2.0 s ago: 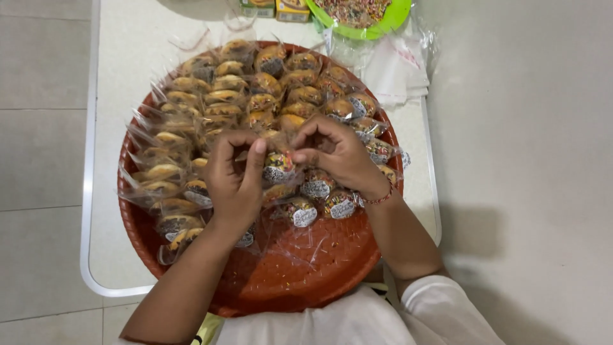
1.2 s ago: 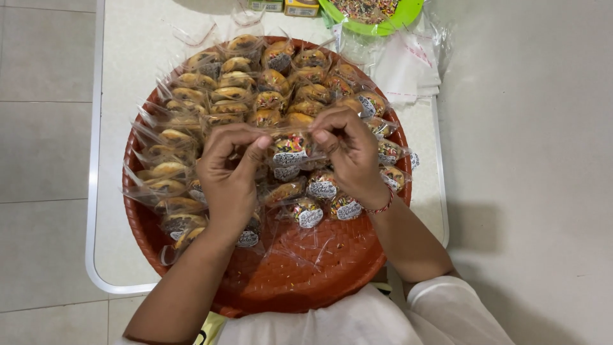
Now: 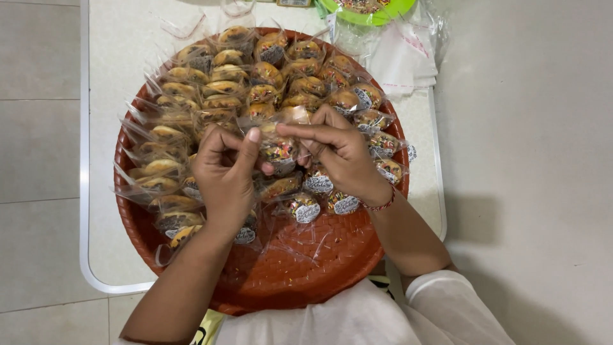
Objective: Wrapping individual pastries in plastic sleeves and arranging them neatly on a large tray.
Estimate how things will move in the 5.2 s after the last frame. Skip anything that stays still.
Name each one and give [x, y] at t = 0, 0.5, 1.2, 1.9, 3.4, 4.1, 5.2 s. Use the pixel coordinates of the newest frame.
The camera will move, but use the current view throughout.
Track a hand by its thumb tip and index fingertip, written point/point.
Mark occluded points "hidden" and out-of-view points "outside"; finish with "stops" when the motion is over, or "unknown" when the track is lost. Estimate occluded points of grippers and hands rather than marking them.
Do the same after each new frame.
wrapped sprinkle pastry with label: [279, 151] [279, 153] [312, 149] [345, 117] [333, 123] stops
wrapped sprinkle pastry with label: hidden hidden hidden [317, 137] [317, 137] [314, 136] [308, 168]
left hand: [250, 134]/[247, 156] [251, 136]/[252, 163] [284, 151]/[275, 160] [302, 163]/[294, 132] [268, 148]/[256, 124] [279, 153]/[273, 127] [284, 145]/[278, 134]
right hand: [308, 135]/[286, 124] [290, 166]/[284, 139] [305, 176]/[300, 120] [352, 123]/[356, 119] [301, 230]/[304, 218] [330, 145]/[324, 127] [317, 143]/[317, 145]

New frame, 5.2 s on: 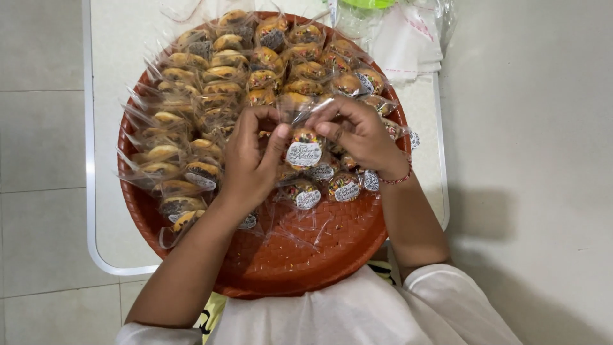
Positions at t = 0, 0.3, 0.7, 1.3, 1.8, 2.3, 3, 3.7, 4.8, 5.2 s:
wrapped sprinkle pastry with label: [305, 149] [294, 155] [306, 182] [300, 183] [304, 177] [262, 132] [262, 127] [291, 148] [304, 144] [307, 148]
left hand: [281, 127]/[276, 116] [278, 127]/[279, 125] [312, 153]/[307, 150] [308, 153]/[302, 153] [302, 149]/[297, 153] [222, 112]/[222, 112] [223, 110]/[221, 112] [257, 124]/[258, 126] [273, 128]/[268, 133] [269, 131]/[259, 136]
right hand: [315, 124]/[314, 126] [323, 135]/[315, 138] [316, 128]/[309, 136] [309, 158]/[309, 153] [313, 138]/[314, 137] [307, 147]/[309, 142] [292, 186]/[281, 186] [310, 138]/[309, 125] [323, 117]/[326, 119] [334, 124]/[339, 126]

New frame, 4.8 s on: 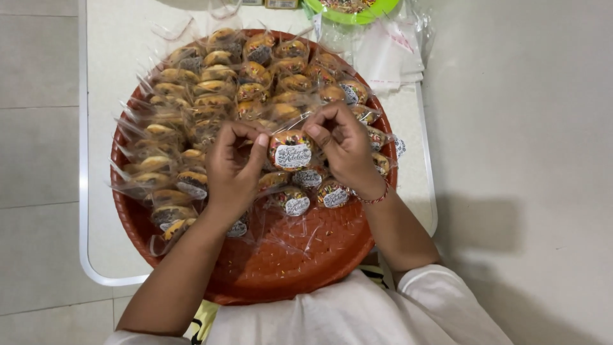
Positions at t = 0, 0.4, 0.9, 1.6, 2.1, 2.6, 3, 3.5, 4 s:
wrapped sprinkle pastry with label: [291, 150] [293, 153] [287, 141] [288, 127] [292, 132] [333, 96] [308, 122] [299, 126] [294, 128]
left hand: [262, 136]/[258, 141] [258, 138]/[248, 143] [263, 137]/[271, 121] [281, 139]/[267, 106] [282, 141]/[273, 125] [261, 130]/[251, 120] [246, 128]/[250, 119] [238, 128]/[242, 116] [237, 130]/[238, 117]
right hand: [310, 125]/[313, 126] [320, 131]/[324, 132] [302, 148]/[300, 118] [296, 144]/[302, 96] [300, 142]/[300, 116] [347, 107]/[358, 88] [322, 128]/[314, 108] [316, 135]/[313, 125] [313, 130]/[302, 128]

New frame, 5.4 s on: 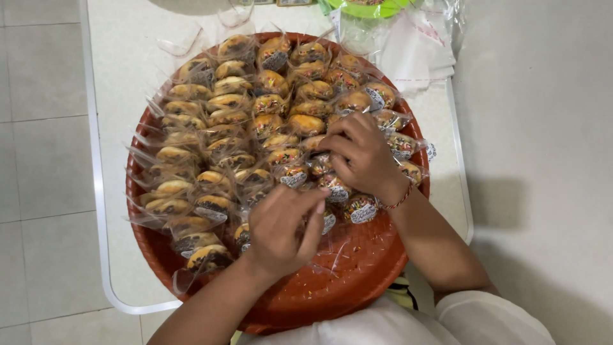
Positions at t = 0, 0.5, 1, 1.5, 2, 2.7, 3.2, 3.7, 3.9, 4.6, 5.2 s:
wrapped sprinkle pastry with label: [291, 173] [291, 173] [291, 173] [291, 173] [296, 171] [318, 167] [282, 151] [278, 156] [287, 155] [321, 183] [305, 202]
left hand: [319, 205]/[327, 195] [343, 227]/[359, 227] [307, 175]/[309, 162] [289, 165]/[282, 163] [296, 179]/[288, 154] [302, 179]/[276, 143] [279, 170]/[253, 143] [275, 177]/[248, 152] [284, 175]/[259, 153] [300, 184]/[293, 158] [291, 185]/[299, 185]
right hand: [332, 144]/[322, 148] [332, 158]/[316, 160] [329, 154]/[316, 156] [309, 158]/[312, 156] [327, 152]/[319, 151] [317, 182]/[318, 148] [319, 180]/[312, 165] [307, 222]/[305, 210] [304, 228]/[301, 208] [323, 204]/[324, 175] [375, 185]/[329, 158]

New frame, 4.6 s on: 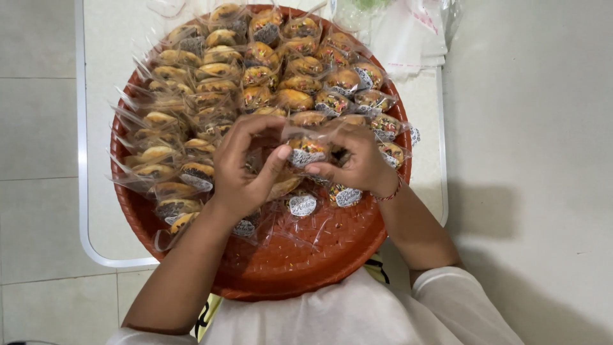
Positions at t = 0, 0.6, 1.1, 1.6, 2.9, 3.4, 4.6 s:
wrapped sprinkle pastry with label: [307, 151] [292, 167] [314, 149] [306, 149] [295, 144] [299, 145] [255, 111]
left hand: [284, 143]/[279, 117] [276, 142]/[284, 145] [303, 120]/[306, 127] [296, 123]/[292, 126] [288, 121]/[279, 130] [297, 127]/[290, 134] [215, 92]/[215, 95]
right hand: [308, 171]/[311, 143] [356, 147]/[315, 123] [314, 100]/[309, 103] [306, 127]/[297, 121] [318, 104]/[303, 104] [295, 113]/[295, 115] [294, 207]/[284, 208]

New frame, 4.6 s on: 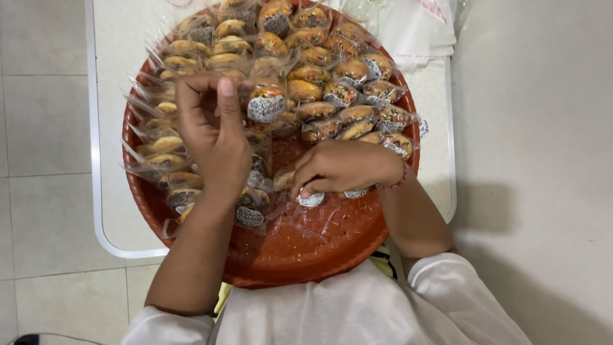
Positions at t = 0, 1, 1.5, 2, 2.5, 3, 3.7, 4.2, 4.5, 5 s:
wrapped sprinkle pastry with label: [265, 102] [302, 113] [298, 121] [298, 126] [313, 115] [312, 113] [320, 112] [318, 125] [312, 125] [297, 115]
left hand: [227, 83]/[227, 86] [296, 111]/[276, 91] [287, 104]/[275, 105] [283, 101]/[248, 93] [318, 131]/[316, 90] [318, 128]/[306, 90] [313, 122]/[310, 98] [319, 141]/[286, 82] [321, 145]/[309, 105] [301, 130]/[288, 97]
right hand: [302, 198]/[291, 200] [320, 89]/[326, 95] [325, 97]/[324, 85] [304, 111]/[302, 101] [326, 96]/[327, 93] [326, 89]/[327, 99] [328, 91]/[349, 116] [335, 95]/[350, 105] [332, 92]/[351, 103] [306, 135]/[299, 96]

